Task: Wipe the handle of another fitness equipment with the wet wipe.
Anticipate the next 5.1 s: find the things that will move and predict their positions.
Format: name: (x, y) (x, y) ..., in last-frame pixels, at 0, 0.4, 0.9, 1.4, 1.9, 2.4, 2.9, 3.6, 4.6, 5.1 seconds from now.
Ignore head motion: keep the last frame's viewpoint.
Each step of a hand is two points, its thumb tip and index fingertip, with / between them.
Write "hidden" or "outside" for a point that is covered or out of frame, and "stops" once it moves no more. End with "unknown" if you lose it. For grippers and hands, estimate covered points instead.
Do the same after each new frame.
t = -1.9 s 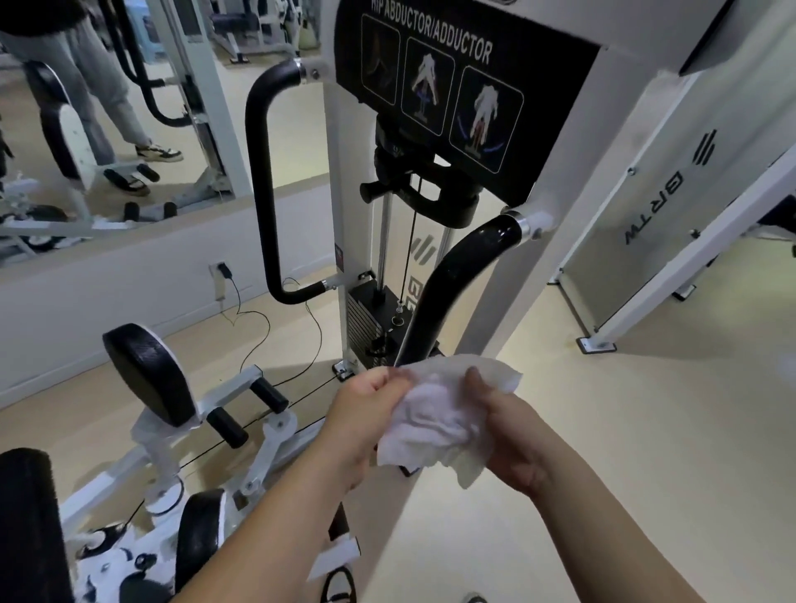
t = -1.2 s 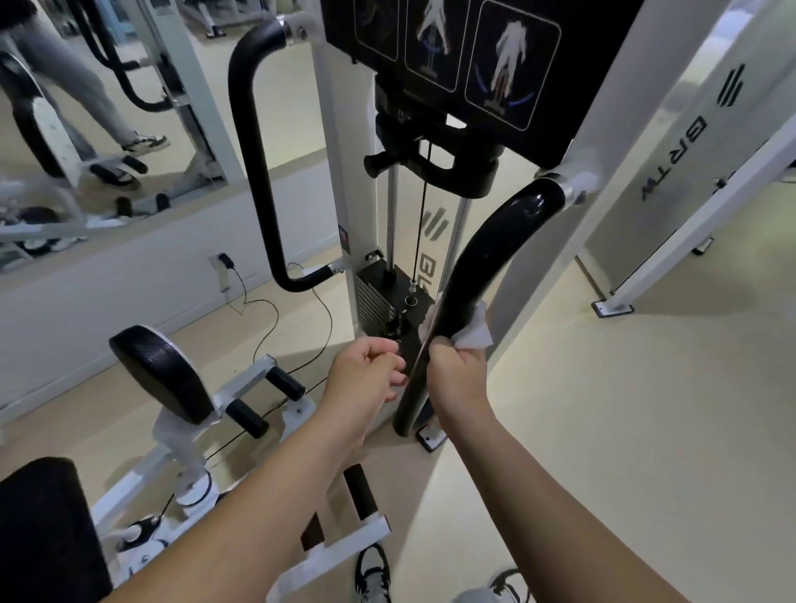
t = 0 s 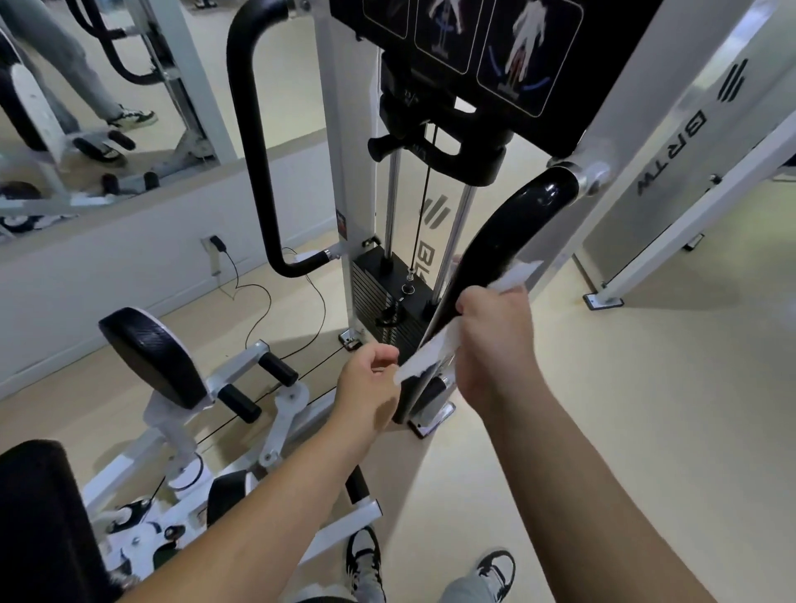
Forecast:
white wet wipe: (450, 333) (429, 356) (421, 371) (419, 379) (439, 363) (467, 306) (471, 308) (458, 443) (421, 379) (433, 350)
left hand: (396, 366)/(402, 351) (401, 379)/(416, 363) (391, 382)/(405, 361) (385, 399)/(401, 373) (385, 404)/(399, 378) (391, 406)/(405, 382) (390, 421)/(404, 396) (455, 413)/(460, 424) (426, 396)/(416, 363) (433, 367)/(431, 333)
right hand: (457, 312)/(452, 275) (425, 367)/(429, 320) (416, 372)/(418, 339) (422, 376)/(416, 340) (447, 353)/(422, 314) (457, 339)/(446, 290) (459, 347)/(447, 295) (458, 431)/(454, 427) (465, 364)/(456, 354) (458, 380)/(447, 379)

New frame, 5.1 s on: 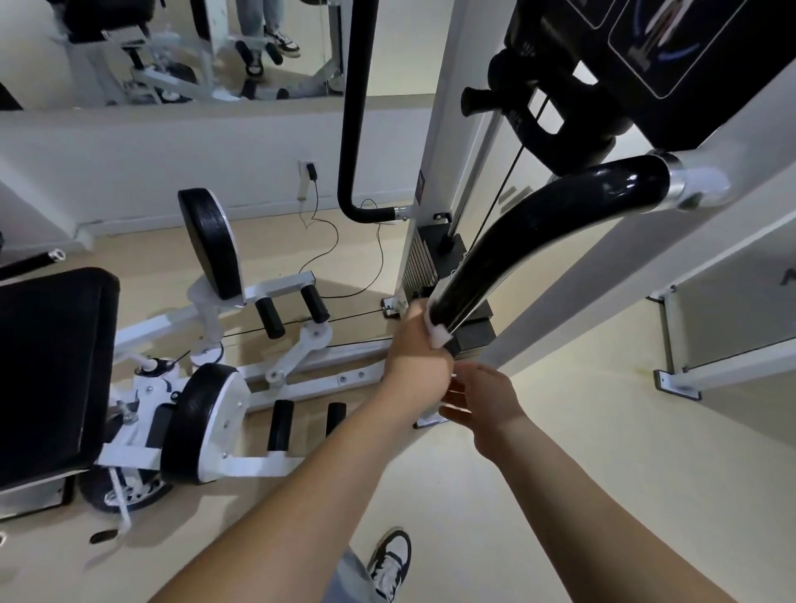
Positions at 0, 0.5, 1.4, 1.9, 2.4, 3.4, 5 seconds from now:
white wet wipe: (437, 332) (441, 335) (418, 346) (428, 358) (418, 363) (417, 462) hidden
left hand: (429, 349)/(442, 314) (443, 338)/(441, 300) (432, 335)/(440, 327) (424, 358)/(431, 309) (410, 373)/(416, 332) (408, 414)/(417, 413) unknown
right hand: (453, 376)/(443, 371) (458, 363)/(451, 352) (406, 384)/(409, 365) (441, 386)/(439, 377) (438, 376)/(434, 365) (424, 403)/(412, 419) (468, 347)/(459, 352)

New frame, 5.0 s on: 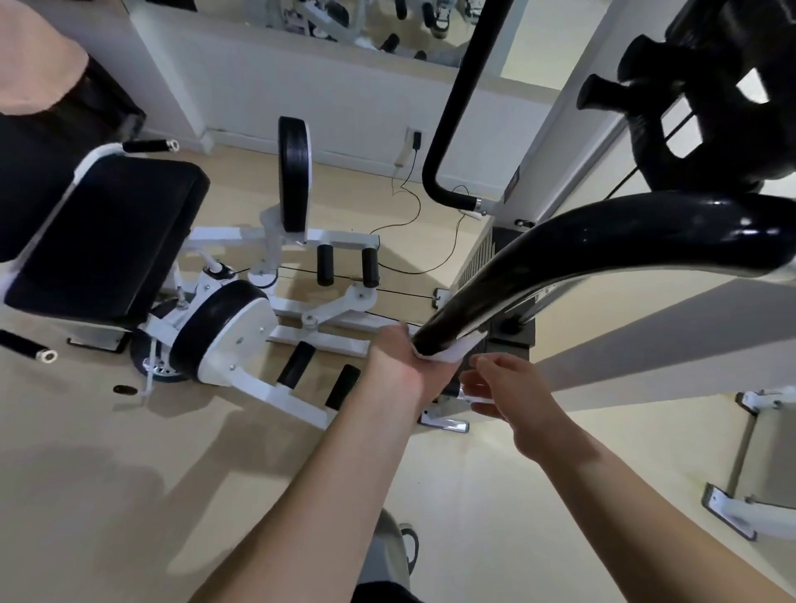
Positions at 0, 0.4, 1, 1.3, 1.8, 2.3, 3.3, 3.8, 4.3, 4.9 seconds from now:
white wet wipe: hidden (460, 350) (363, 350) (434, 292) (423, 293) (414, 374) (403, 386) (407, 383) (406, 385) (367, 409)
right hand: (481, 364)/(469, 366) (464, 352)/(454, 359) (453, 365)/(439, 365) (456, 377)/(447, 372) (445, 393)/(440, 378) (430, 391)/(424, 395) (412, 396)/(430, 365) (415, 387)/(426, 371) (414, 388)/(426, 371) (405, 408)/(418, 396)

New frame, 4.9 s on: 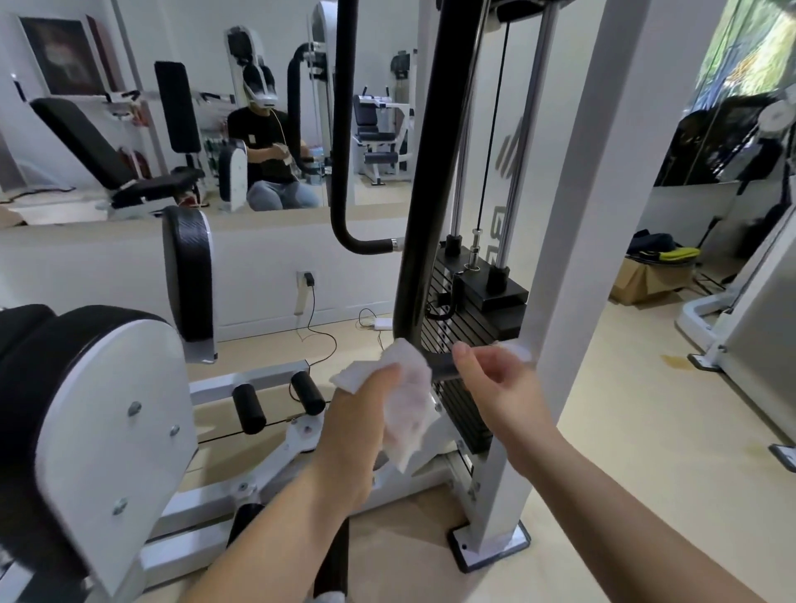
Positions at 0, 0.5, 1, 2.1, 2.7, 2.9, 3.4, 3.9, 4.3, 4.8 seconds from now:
white wet wipe: (400, 398) (527, 330) (385, 346) (429, 347) (429, 340) (434, 324) (446, 353) (468, 353) (469, 352) (503, 355)
left hand: (397, 364)/(399, 372) (374, 341)/(377, 325) (372, 371)/(372, 336) (360, 414)/(366, 375) (355, 412)/(370, 369) (355, 412)/(369, 369) (369, 420)/(380, 383) (414, 419)/(430, 403) (427, 386)/(439, 386) (482, 377)/(478, 345)
right hand: (453, 347)/(456, 358) (550, 297)/(525, 304) (397, 366)/(390, 348) (393, 393)/(407, 370) (392, 351)/(414, 367) (383, 336)/(404, 335) (396, 390)/(417, 347) (434, 408)/(446, 357) (430, 415)/(426, 366) (546, 310)/(570, 283)

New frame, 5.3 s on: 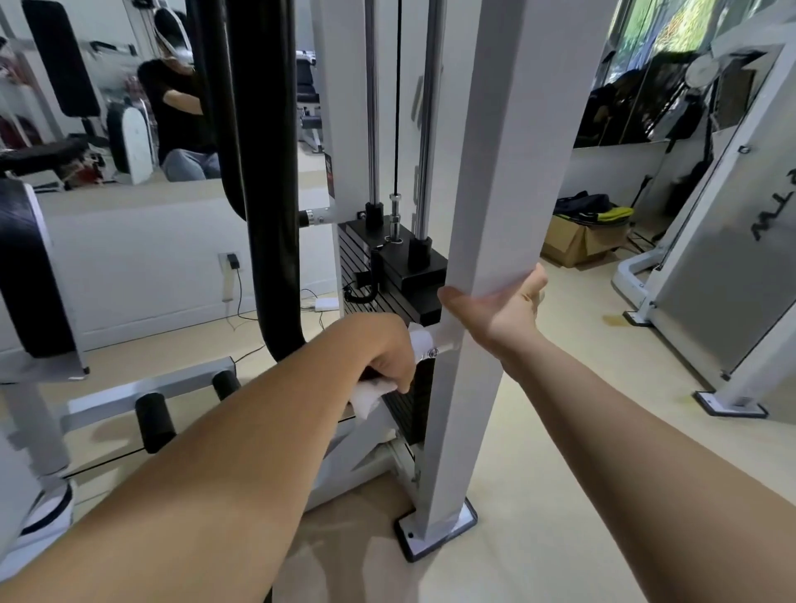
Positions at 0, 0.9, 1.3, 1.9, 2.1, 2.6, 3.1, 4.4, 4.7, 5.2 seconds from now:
white wet wipe: (379, 383) (430, 343) (336, 453) (353, 371) (246, 314) (222, 285) (363, 471) (380, 390) (430, 342) (384, 353)
left hand: (399, 387)/(385, 370) (390, 366)/(397, 327) (330, 488)/(341, 463) (337, 369)/(348, 355) (219, 308)/(276, 290) (230, 264)/(288, 270) (328, 411)/(334, 430) (422, 392)/(398, 373) (387, 364)/(399, 330) (343, 370)/(360, 325)
right hand: (448, 287)/(523, 263) (445, 289)/(523, 262) (439, 348)/(481, 301) (425, 368)/(417, 359) (436, 376)/(417, 361) (432, 376)/(414, 356) (436, 378)/(415, 356) (444, 306)/(519, 274) (445, 306)/(517, 275) (443, 305)/(523, 275)

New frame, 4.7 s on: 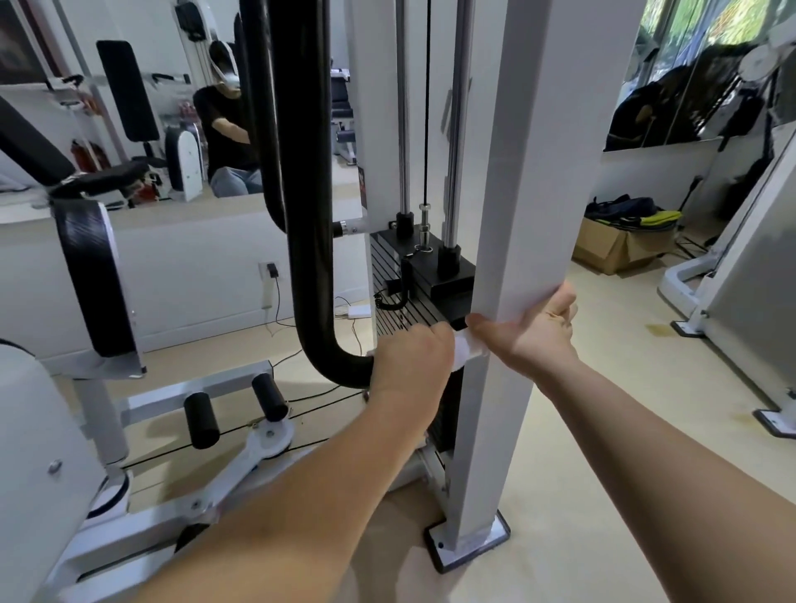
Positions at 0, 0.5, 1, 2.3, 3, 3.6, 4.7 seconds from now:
white wet wipe: (458, 348) (412, 358) (351, 359) (350, 366) (335, 360) (336, 370) (314, 368)
left hand: (415, 370)/(428, 337) (373, 374)/(389, 331) (358, 460)/(376, 394) (309, 390)/(295, 419) (288, 423)/(272, 455) (338, 370)/(310, 333) (279, 298)/(297, 330)
right hand: (473, 313)/(547, 283) (471, 312)/(554, 282) (383, 402)/(370, 383) (343, 374)/(351, 364) (314, 359)/(331, 368) (333, 374)/(311, 325) (342, 323)/(325, 328)

